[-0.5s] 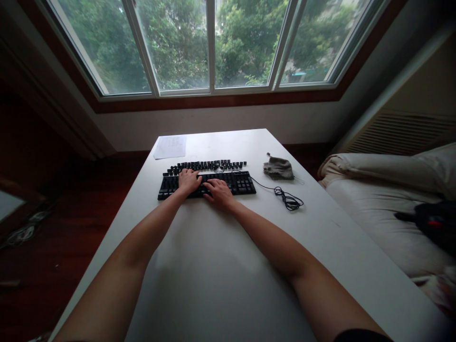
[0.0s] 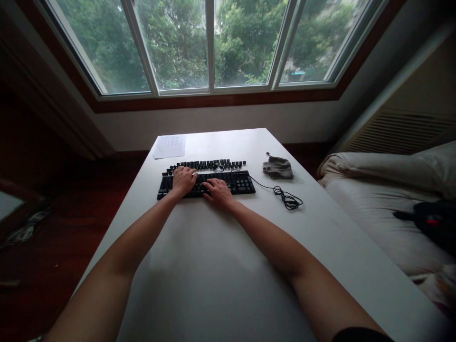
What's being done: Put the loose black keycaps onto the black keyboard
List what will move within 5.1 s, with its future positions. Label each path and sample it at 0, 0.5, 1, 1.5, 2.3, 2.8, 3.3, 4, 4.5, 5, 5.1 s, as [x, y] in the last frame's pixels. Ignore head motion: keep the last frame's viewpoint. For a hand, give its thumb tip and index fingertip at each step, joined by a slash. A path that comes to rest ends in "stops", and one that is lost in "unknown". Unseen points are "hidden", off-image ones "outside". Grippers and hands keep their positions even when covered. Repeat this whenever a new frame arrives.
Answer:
black keycap: [194, 171] [188, 181] [189, 181] [189, 180] [190, 180] [192, 180] [192, 180] [189, 183] [189, 184] hidden hidden
left hand: [197, 174]/[197, 172] [186, 185]/[189, 184] [187, 184]/[191, 183] [186, 184]/[190, 183] [188, 185]/[193, 180] [188, 185]/[194, 181] [188, 185]/[195, 181] [187, 185]/[190, 183] [188, 185]/[192, 185] [192, 190]/[193, 182] [194, 193]/[194, 181]

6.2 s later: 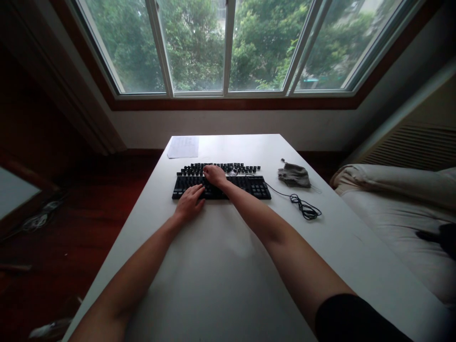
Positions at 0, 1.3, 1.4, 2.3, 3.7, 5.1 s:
black keycap: [204, 171] [201, 177] [200, 179] [199, 183] [197, 185] hidden
left hand: [204, 199]/[207, 188] [195, 193]/[198, 190] [194, 193]/[197, 188] [196, 193]/[198, 188] [191, 192]/[192, 189] [189, 191]/[191, 188]
right hand: [204, 172]/[203, 172] [200, 179]/[202, 178] [199, 183]/[201, 181] [201, 184]/[200, 183] [199, 187]/[200, 185] [194, 198]/[196, 186]

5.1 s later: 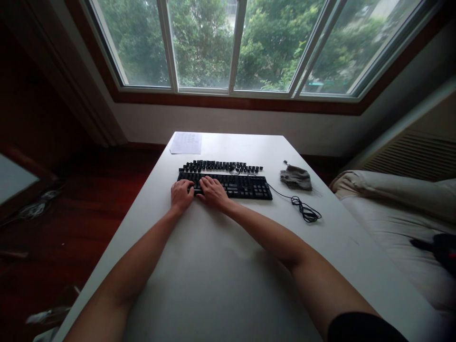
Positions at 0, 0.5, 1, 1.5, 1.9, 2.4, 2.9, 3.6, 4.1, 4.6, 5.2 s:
black keycap: hidden hidden hidden [197, 167] [195, 166] [197, 179] [195, 183] hidden hidden hidden hidden
right hand: [197, 194]/[200, 182] [196, 194]/[200, 181] [202, 173]/[201, 172] [198, 171]/[198, 169] [199, 170]/[197, 169] [198, 179]/[197, 178] [198, 183]/[197, 183] [191, 194]/[194, 181] [192, 185]/[194, 182] [196, 170]/[194, 169] [194, 169]/[193, 168]

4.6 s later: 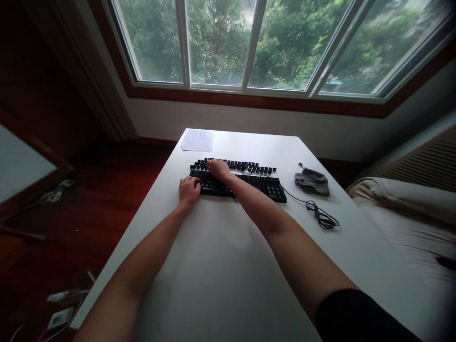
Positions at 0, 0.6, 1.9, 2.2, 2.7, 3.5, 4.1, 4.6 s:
black keycap: [207, 165] [204, 164] [203, 180] hidden hidden hidden hidden hidden
black keycap: hidden hidden hidden hidden hidden [202, 168] [204, 177] [202, 179]
right hand: [210, 168]/[207, 166] [207, 167]/[206, 166] [206, 181]/[205, 181] [203, 188]/[204, 184] [208, 175]/[209, 178] [205, 165]/[205, 165] [204, 179]/[205, 179] [204, 180]/[204, 179]

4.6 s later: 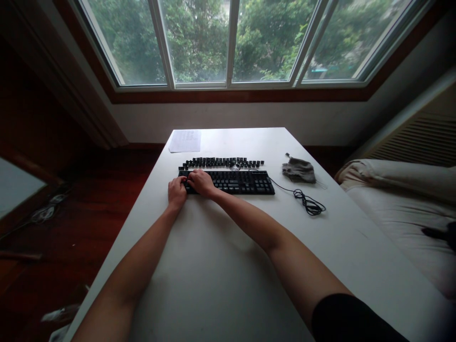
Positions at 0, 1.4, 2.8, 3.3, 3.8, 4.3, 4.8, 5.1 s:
black keycap: hidden hidden hidden hidden [187, 165] [190, 165] [189, 179] [190, 185]
left hand: [182, 184]/[187, 179] [181, 185]/[186, 179] [186, 170]/[187, 167] [189, 167]/[189, 163] [189, 168]/[189, 165] [190, 169]/[191, 167] [190, 178]/[192, 178] [189, 186]/[192, 186]
right hand: [189, 181]/[190, 180] [189, 182]/[188, 180] [209, 206]/[207, 199] [214, 200]/[212, 191] [217, 198]/[216, 193] stops

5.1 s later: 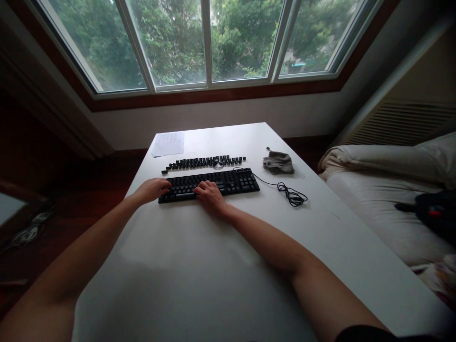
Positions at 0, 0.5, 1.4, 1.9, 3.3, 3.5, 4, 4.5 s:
left hand: [168, 190]/[171, 189] [168, 189]/[172, 189] [170, 188]/[171, 188] [167, 188]/[169, 187] [170, 192]/[171, 187] [172, 196]/[172, 185] [171, 195]/[171, 186] [160, 175]/[162, 171]

